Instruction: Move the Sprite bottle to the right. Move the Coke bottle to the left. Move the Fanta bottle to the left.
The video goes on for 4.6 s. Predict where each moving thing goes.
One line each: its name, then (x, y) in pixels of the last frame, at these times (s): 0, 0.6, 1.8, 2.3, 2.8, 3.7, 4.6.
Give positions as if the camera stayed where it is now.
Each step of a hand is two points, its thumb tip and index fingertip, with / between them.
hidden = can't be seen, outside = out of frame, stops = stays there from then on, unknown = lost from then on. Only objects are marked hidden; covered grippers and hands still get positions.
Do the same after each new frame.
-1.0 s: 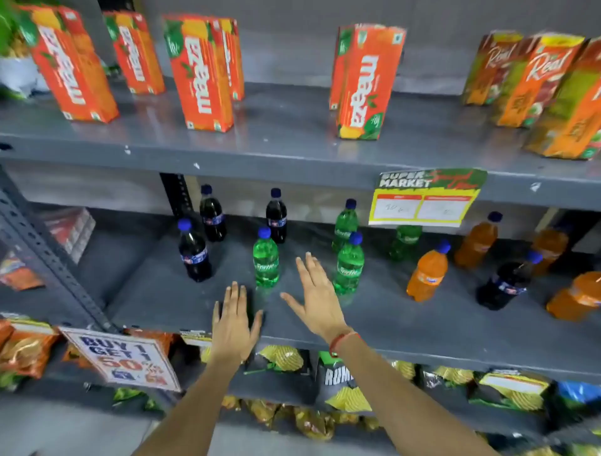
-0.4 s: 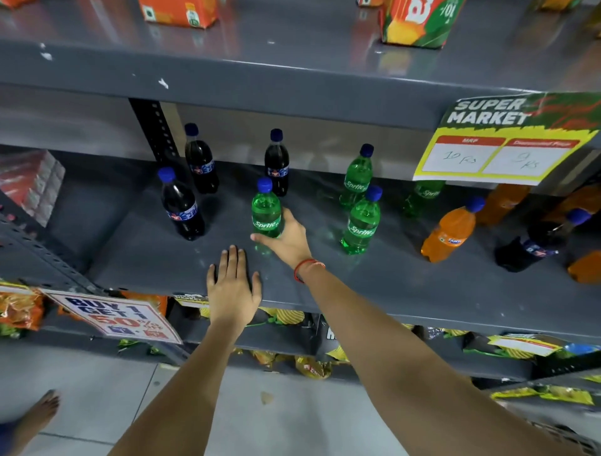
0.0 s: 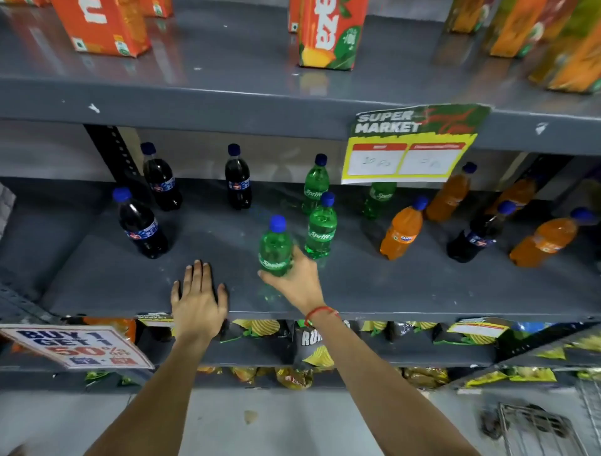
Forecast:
green Sprite bottle: (276, 250) (378, 252) stops
dark cola bottle with blue cap: (478, 235) (478, 235) (454, 282) (319, 275) (247, 226) (235, 226) (234, 226)
left hand: (220, 286)/(204, 269) (288, 286)/(269, 264) (290, 288)/(270, 270) (281, 289)/(264, 274) (235, 287)/(226, 272) (230, 288)/(222, 273) (366, 297)/(344, 282)
right hand: (260, 272)/(277, 257) (356, 270)/(374, 254) (426, 292)/(445, 289) (302, 294)/(319, 280) (235, 249)/(254, 238) (217, 251)/(250, 232) (394, 254)/(416, 240)

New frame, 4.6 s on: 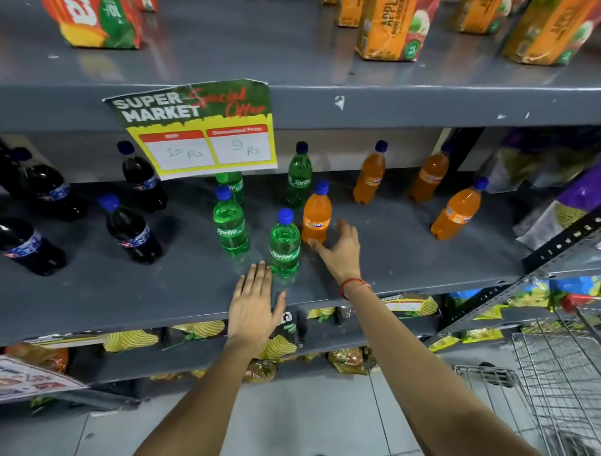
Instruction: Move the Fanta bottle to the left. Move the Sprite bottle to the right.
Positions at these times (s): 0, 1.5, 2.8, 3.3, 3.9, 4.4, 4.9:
green Sprite bottle: (285, 246) (285, 246) (315, 218) stops
orange Fanta bottle: (316, 215) (396, 214) stops
right hand: (311, 242)/(334, 225) (376, 240)/(395, 230) (303, 247)/(315, 230) (302, 250)/(310, 235) (306, 253)/(312, 230) (370, 234)/(405, 229) (373, 233)/(393, 226)

